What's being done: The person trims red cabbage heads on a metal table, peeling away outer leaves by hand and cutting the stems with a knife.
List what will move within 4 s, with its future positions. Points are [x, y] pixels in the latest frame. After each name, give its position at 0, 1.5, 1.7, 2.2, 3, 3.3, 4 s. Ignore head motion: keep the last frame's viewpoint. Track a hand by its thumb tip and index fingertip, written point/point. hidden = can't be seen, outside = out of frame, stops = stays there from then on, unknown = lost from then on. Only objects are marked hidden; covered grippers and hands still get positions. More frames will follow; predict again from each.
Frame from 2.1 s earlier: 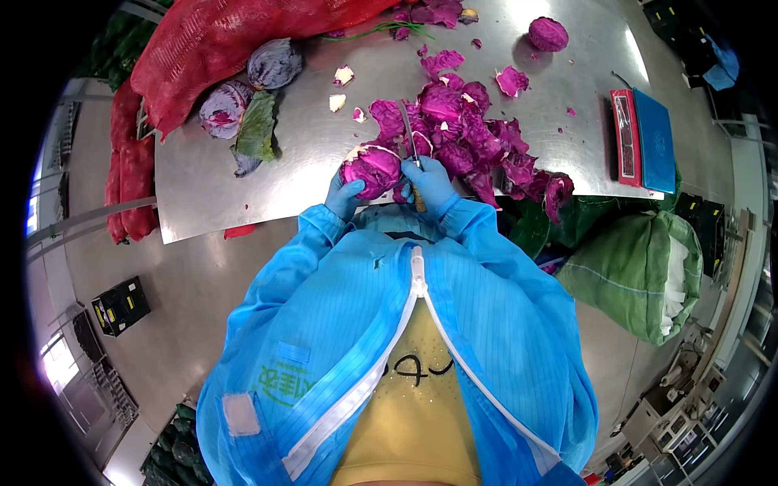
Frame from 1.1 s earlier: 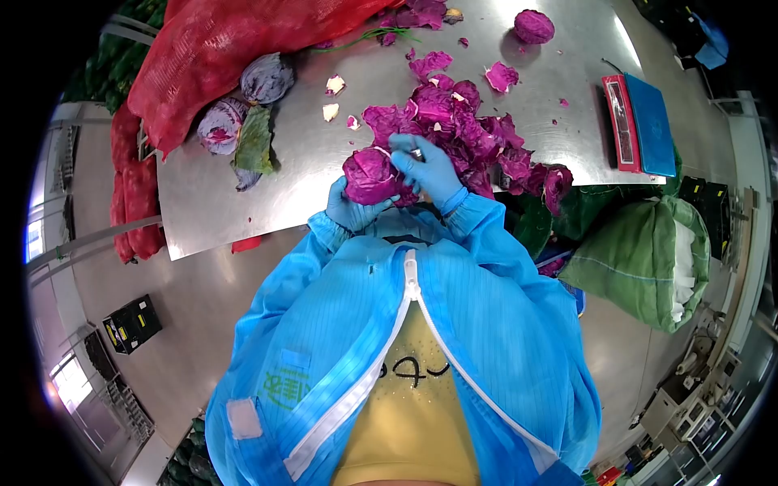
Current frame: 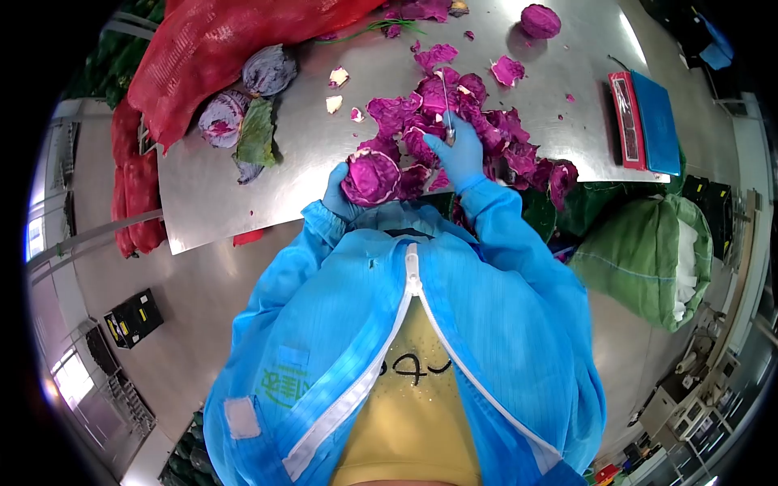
peeled red cabbage: [371, 177] [369, 165] [371, 164] [375, 159] [366, 178] [354, 176] [355, 176]
curved knife: [447, 112] [376, 149] [377, 146] [382, 143] [399, 124] [409, 124] [394, 137]
left hand: [343, 163]/[377, 155] [384, 187]/[350, 142] [384, 185]/[350, 140] [387, 184]/[355, 138] [378, 195]/[352, 154] [372, 196]/[333, 156] [371, 195]/[341, 155]
right hand: [428, 133]/[447, 114] [386, 166]/[386, 142] [386, 160]/[385, 140] [388, 156]/[391, 139] [390, 139]/[403, 136] [395, 140]/[414, 127] [390, 165]/[395, 154]

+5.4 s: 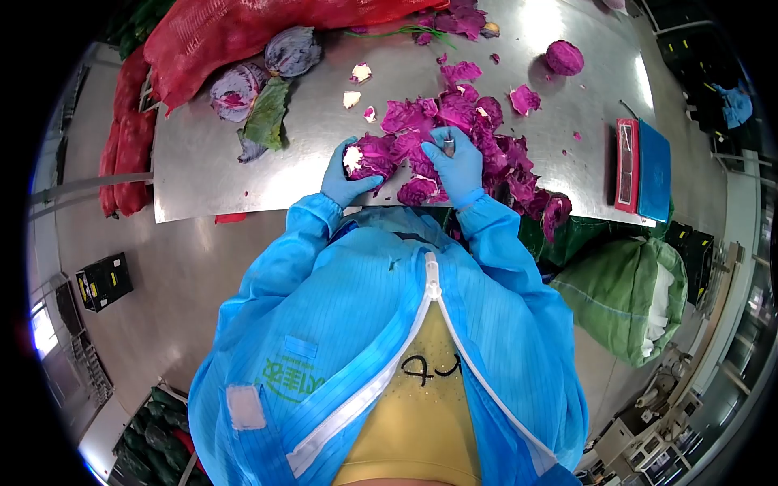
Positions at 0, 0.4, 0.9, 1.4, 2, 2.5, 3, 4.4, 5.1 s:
peeled red cabbage: [370, 159] [370, 159] [373, 167] [375, 158] [379, 161] [363, 153] [363, 156] [381, 171] [380, 177]
curved knife: [449, 137] [392, 145] [418, 143] [419, 137] [432, 139] [451, 138] [448, 132] [380, 187] [381, 198]
left hand: [378, 182]/[356, 141] [384, 182]/[353, 140] [378, 192]/[365, 142] [370, 164]/[367, 138] [365, 157]/[376, 144] [325, 149]/[379, 143] [331, 149]/[383, 141] [363, 152]/[392, 160] [365, 152]/[393, 164]
right hand: [421, 151]/[428, 138] [383, 177]/[396, 152] [402, 173]/[408, 166] [403, 155]/[404, 154] [415, 164]/[413, 158] [428, 156]/[430, 154] [425, 151]/[450, 131] [399, 189]/[400, 169] [398, 200]/[395, 173]

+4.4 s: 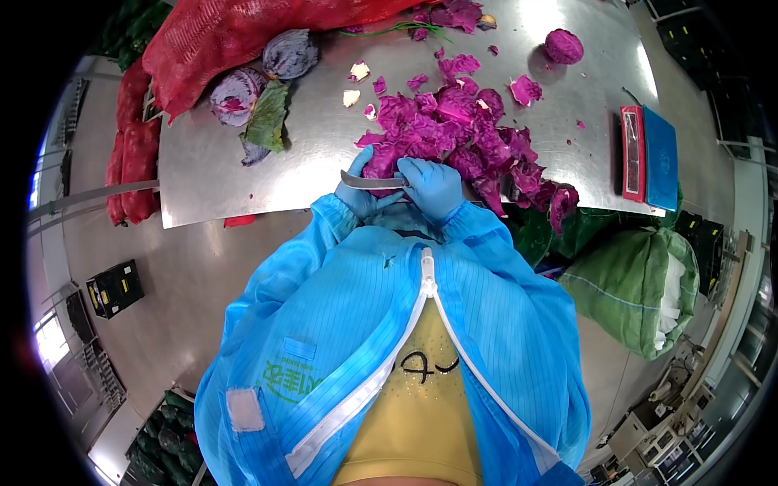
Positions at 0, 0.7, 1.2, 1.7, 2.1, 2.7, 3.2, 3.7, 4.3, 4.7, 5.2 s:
peeled red cabbage: [383, 168] [382, 174] [387, 177] [382, 179] [382, 179] [382, 178] [382, 173] [389, 183] [392, 183] [393, 182] [393, 193]
curved knife: [382, 183] [383, 195] [441, 124] [386, 164] [388, 159] [387, 154] [450, 132] [412, 139] [418, 148] [434, 148] [418, 160]
left hand: [364, 149]/[393, 156] [365, 149]/[395, 160] [368, 152]/[397, 165] [365, 151]/[397, 161] [364, 150]/[392, 159] [366, 152]/[392, 165] [361, 147]/[408, 164] [372, 154]/[399, 165] [388, 166]/[401, 160] [380, 183]/[398, 152] [377, 181]/[402, 172]
right hand: [401, 185]/[401, 165] [400, 196]/[396, 169] [430, 143]/[440, 130] [392, 184]/[398, 168] [391, 183]/[397, 165] [389, 181]/[393, 168] [427, 141]/[438, 126] [399, 164]/[397, 151] [405, 159]/[412, 145] [414, 161]/[419, 134] [408, 172]/[415, 158]

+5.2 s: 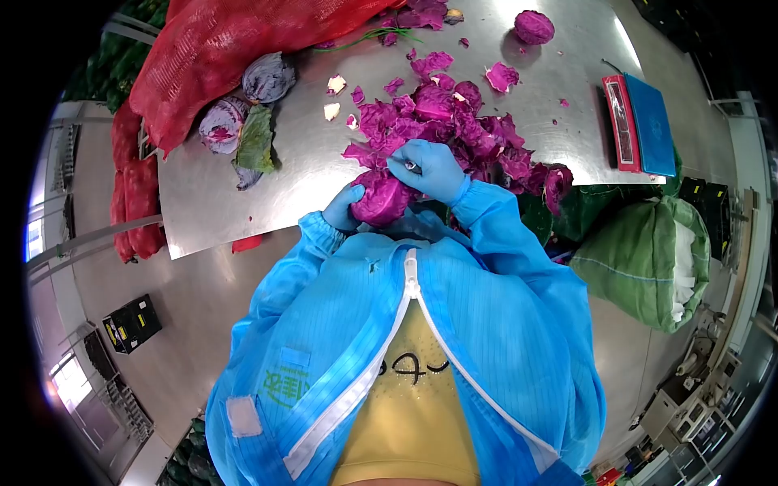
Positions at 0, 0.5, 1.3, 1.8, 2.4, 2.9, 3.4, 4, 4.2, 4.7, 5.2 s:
peeled red cabbage: [379, 197] [381, 195] [372, 169] [355, 160] [358, 159] [384, 158] [374, 166] [416, 165] [510, 230] hidden hidden
curved knife: [399, 160] [398, 137] [401, 123] [401, 148] [427, 123] [423, 149] [442, 141] [450, 149] [546, 219] [479, 335] [575, 178]
pile of purple cabbage leaves: [452, 129] [452, 129] [452, 129] [452, 129] [452, 129] [452, 129] [452, 129] [452, 129] [452, 129] [452, 129] [487, 160]
left hand: [360, 187]/[387, 175] [359, 194]/[391, 168] [334, 155]/[381, 148] [392, 184]/[384, 148] [336, 149]/[383, 145] [369, 163]/[371, 138] [365, 161]/[374, 151] [427, 208]/[397, 136] [468, 245]/[483, 176] [406, 149]/[385, 85] [444, 190]/[477, 130]
right hand: [390, 173]/[396, 159] [392, 168]/[387, 160] [386, 142]/[389, 146] [383, 154]/[383, 134] [406, 138]/[412, 125] [415, 153]/[397, 154] [418, 159]/[427, 139] [424, 189]/[433, 137] [537, 254]/[518, 213] [484, 321]/[480, 322] [556, 177]/[569, 172]

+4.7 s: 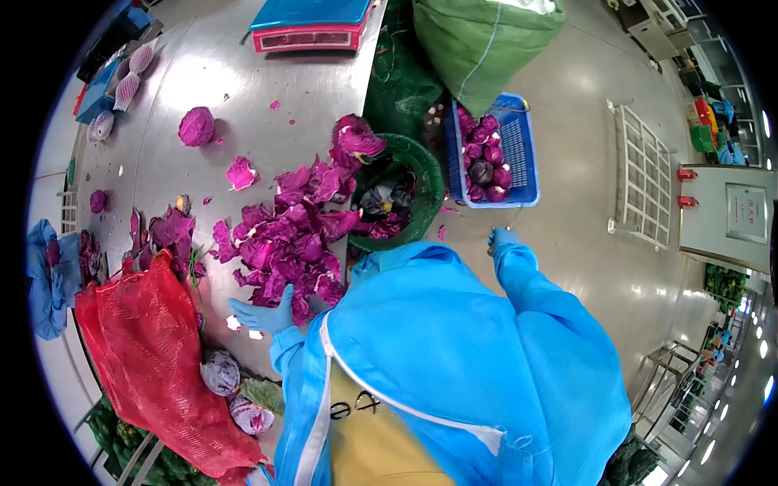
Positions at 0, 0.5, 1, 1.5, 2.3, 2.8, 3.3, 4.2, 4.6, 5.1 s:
curved knife: [503, 233] [346, 111] [430, 149] [321, 115] [297, 200] [294, 223] [290, 248] [346, 219] [323, 287] [311, 279]
gray-purple cabbage: [220, 373] [220, 373] [220, 373] [220, 373] [228, 341] [303, 256] [284, 294] [289, 297] stops
pile of purple cabbage leaves: [292, 231] [311, 207] [349, 184] [336, 213] [307, 287] stops
left hand: [292, 285]/[232, 296] [332, 265]/[279, 223] [346, 224]/[323, 182] [386, 204]/[375, 178] [238, 340]/[212, 355] [308, 260]/[271, 250] [282, 299]/[261, 305] [306, 298]/[262, 294] [307, 300]/[265, 303] [315, 294]/[267, 297]
right hand: [490, 225]/[491, 227] [342, 133]/[339, 116] [424, 164]/[415, 156] [333, 136]/[326, 128] [302, 224]/[294, 210] [307, 254]/[289, 223] [304, 271]/[298, 261] [340, 233]/[343, 227] [325, 290]/[327, 277] [322, 284]/[323, 272]

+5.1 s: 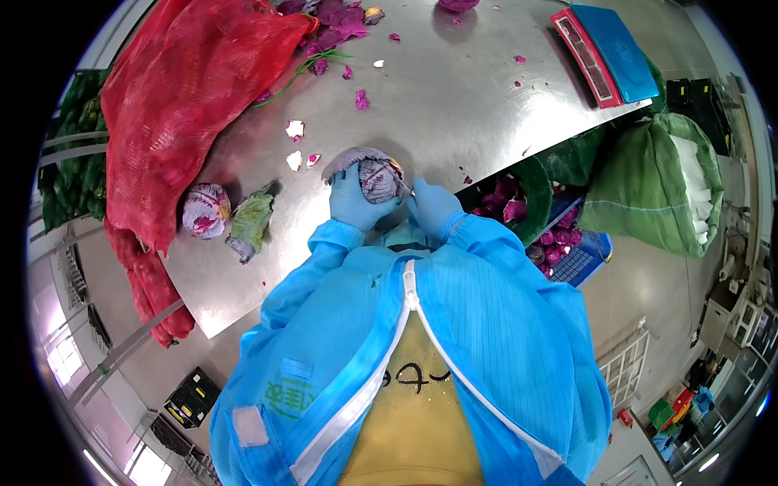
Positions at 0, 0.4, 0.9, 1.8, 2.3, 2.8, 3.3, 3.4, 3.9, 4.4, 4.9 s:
curved knife: [405, 187] [409, 184] [437, 189] [493, 200] [413, 173] [400, 170] [422, 153] [431, 137] [428, 162] [399, 160] [400, 167]
gray-purple cabbage: [371, 179] [376, 174] [362, 180] [357, 177] [391, 183] [391, 182] [400, 176] [397, 183] [371, 195] [382, 177] [385, 181]
curled purple cabbage leaf: hidden hidden hidden hidden hidden hidden hidden [422, 159] [408, 169] [437, 145] [437, 145]
left hand: [400, 201]/[360, 156] [404, 196]/[365, 158] [364, 167]/[347, 153] [373, 200]/[343, 157] [410, 214]/[375, 163] [414, 205]/[373, 158] [417, 196]/[382, 150] [416, 205]/[382, 156] [382, 196]/[338, 187] [389, 199]/[356, 160] [401, 201]/[356, 160]
right hand: [408, 200]/[418, 194] [413, 192]/[422, 186] [414, 183]/[428, 153] [485, 205]/[486, 183] [418, 183]/[414, 157] [410, 186]/[412, 158] [426, 153]/[422, 155] [432, 147]/[422, 158] [414, 162]/[425, 158] [406, 173]/[405, 139] [417, 187]/[413, 159]

